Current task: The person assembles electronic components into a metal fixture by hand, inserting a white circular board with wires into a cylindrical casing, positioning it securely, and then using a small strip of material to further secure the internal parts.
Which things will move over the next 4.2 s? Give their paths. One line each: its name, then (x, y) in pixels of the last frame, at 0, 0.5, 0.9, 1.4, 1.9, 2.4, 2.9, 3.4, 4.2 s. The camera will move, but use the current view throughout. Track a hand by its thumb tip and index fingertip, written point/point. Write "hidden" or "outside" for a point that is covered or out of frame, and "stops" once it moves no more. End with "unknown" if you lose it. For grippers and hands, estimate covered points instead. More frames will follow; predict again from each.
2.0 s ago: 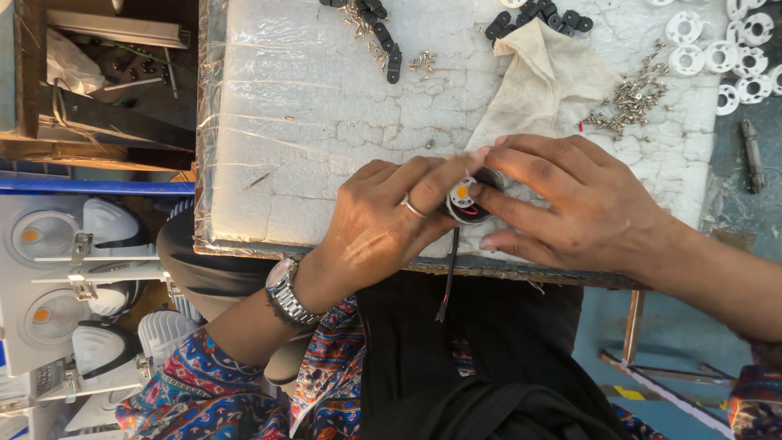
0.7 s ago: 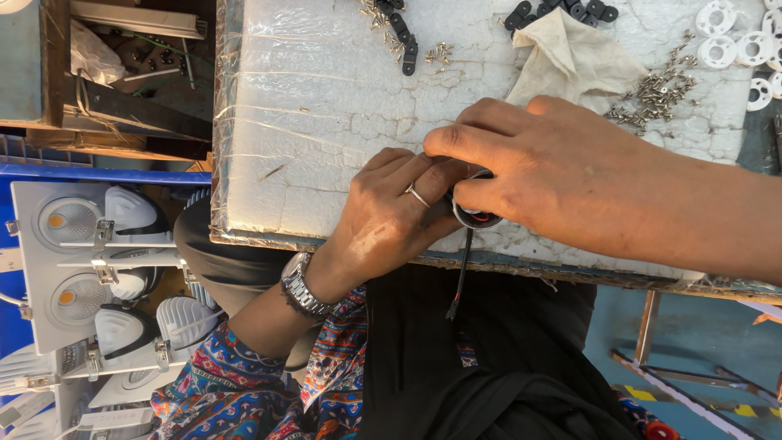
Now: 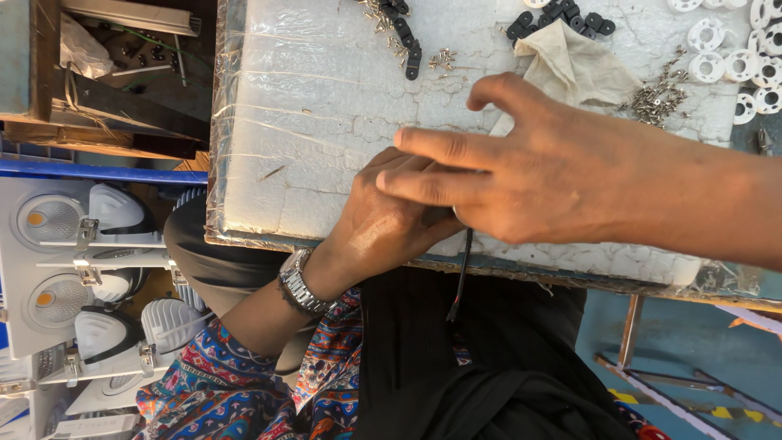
left hand: (462, 218)/(457, 177) (462, 228)/(464, 169) (466, 220)/(461, 165) (462, 222)/(463, 166) (463, 224)/(468, 166) (463, 224)/(466, 169) (464, 221)/(470, 167) (463, 217)/(471, 160) (464, 218)/(472, 159)
right hand: (478, 193)/(502, 182) (482, 213)/(487, 194) (477, 216)/(482, 193) (473, 216)/(484, 193) (491, 232)/(501, 216) (489, 201)/(484, 183) (477, 211)/(484, 191) (473, 209)/(494, 192) (504, 202)/(497, 188)

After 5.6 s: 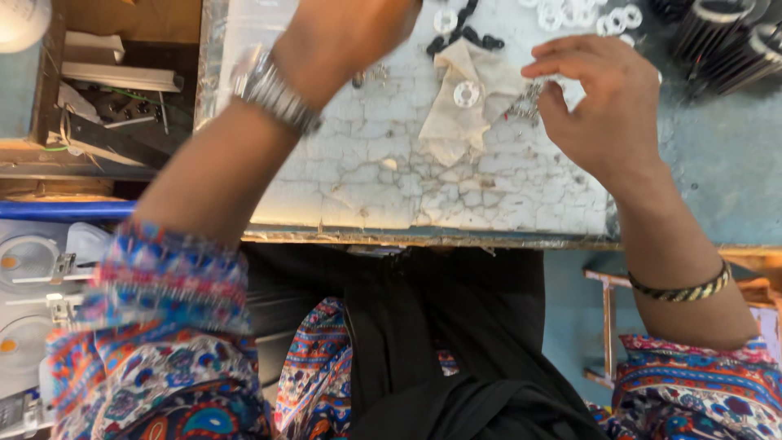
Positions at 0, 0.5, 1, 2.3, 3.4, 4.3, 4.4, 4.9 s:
square LED chip with wires: hidden (426, 160) (422, 155) (430, 159) (441, 167) (438, 153) (439, 149) (458, 152)
right hand: (559, 85)/(538, 78) outside (507, 24)/(503, 31) (442, 174)/(448, 169) (450, 185)/(457, 185) (453, 163)/(456, 149) (440, 167)/(446, 153) (463, 173)/(466, 163)

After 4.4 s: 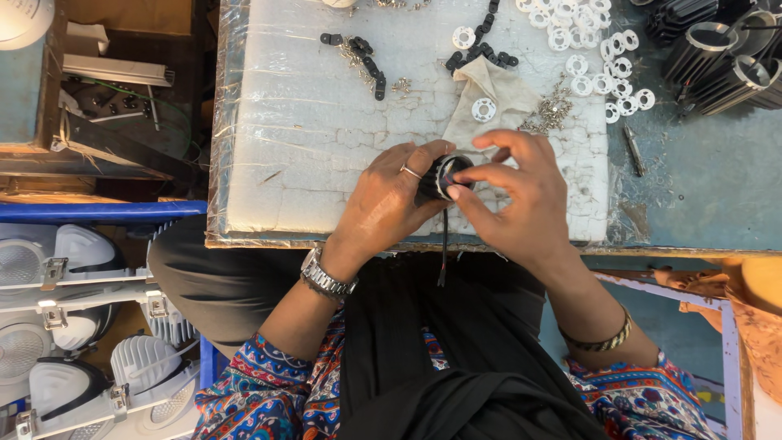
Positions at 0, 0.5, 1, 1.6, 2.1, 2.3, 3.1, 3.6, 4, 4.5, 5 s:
black cylindrical finned casing: (448, 177) (455, 179) (452, 174) (451, 178) (419, 176) (362, 175) (359, 176) (358, 178) (363, 184) (373, 177) (377, 179)
square LED chip with wires: (456, 172) (471, 172) (477, 179) (480, 180) (455, 176) (394, 169) (388, 170) (389, 169) (393, 180) (401, 174) (404, 176)
small flat paste applicator strip: hidden hidden hidden hidden hidden hidden (360, 30) (365, 35) outside outside outside
left hand: (451, 202)/(448, 143) (452, 209)/(456, 148) (446, 197)/(456, 172) (437, 204)/(474, 184) (411, 206)/(445, 185) (357, 207)/(390, 177) (353, 210)/(382, 176) (354, 213)/(382, 179) (367, 217)/(386, 190) (364, 212)/(393, 183) (383, 210)/(397, 187)
right hand: (456, 190)/(463, 176) (476, 193)/(479, 183) (475, 196)/(482, 193) (475, 197)/(481, 194) unknown

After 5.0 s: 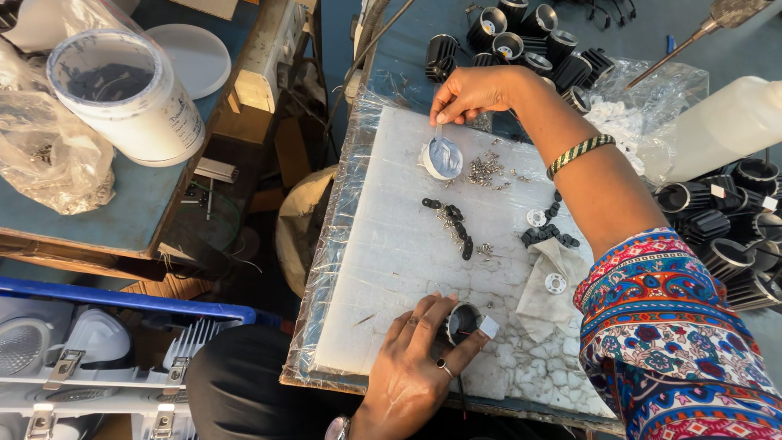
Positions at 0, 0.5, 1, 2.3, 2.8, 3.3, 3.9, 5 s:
square LED chip with wires: (489, 326) (486, 328) (482, 320) (480, 329) (477, 326) (474, 326) (476, 329) (480, 340)
small flat paste applicator strip: (439, 132) (433, 132) hidden (486, 317) (478, 323) (474, 327) (478, 326) (510, 322)
left hand: (463, 355)/(483, 337) (461, 353)/(482, 335) (454, 340)/(476, 325) (475, 348)/(476, 336) (473, 343)/(474, 332) (469, 343)/(470, 332) (471, 343)/(472, 334) (472, 355)/(472, 348)
right hand: (441, 123)/(436, 125) (437, 120)/(431, 120) (525, 134)/(514, 140) (500, 323)/(497, 313) (489, 334)/(486, 325) (483, 345)/(480, 337) (488, 342)/(486, 335) (524, 332)/(522, 324)

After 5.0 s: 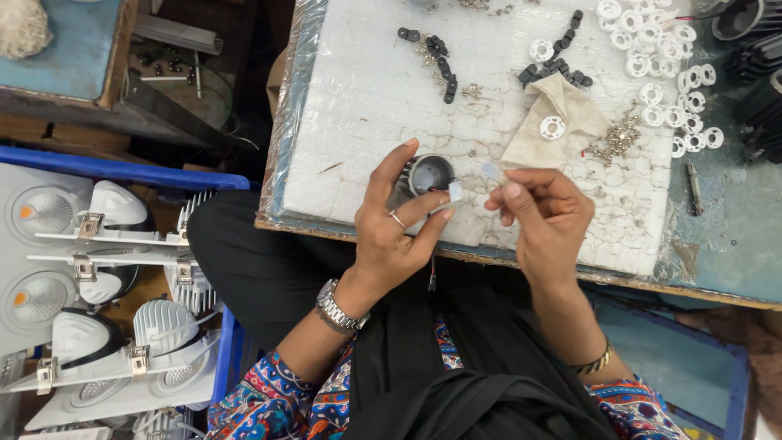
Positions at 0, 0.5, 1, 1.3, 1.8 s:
small flat paste applicator strip: (496, 175) (452, 176) (494, 176) (478, 191) hidden
right hand: (511, 184)/(511, 176) (478, 181)/(471, 172) (460, 178)/(449, 165) (455, 197)/(436, 179) (455, 193)/(439, 180)

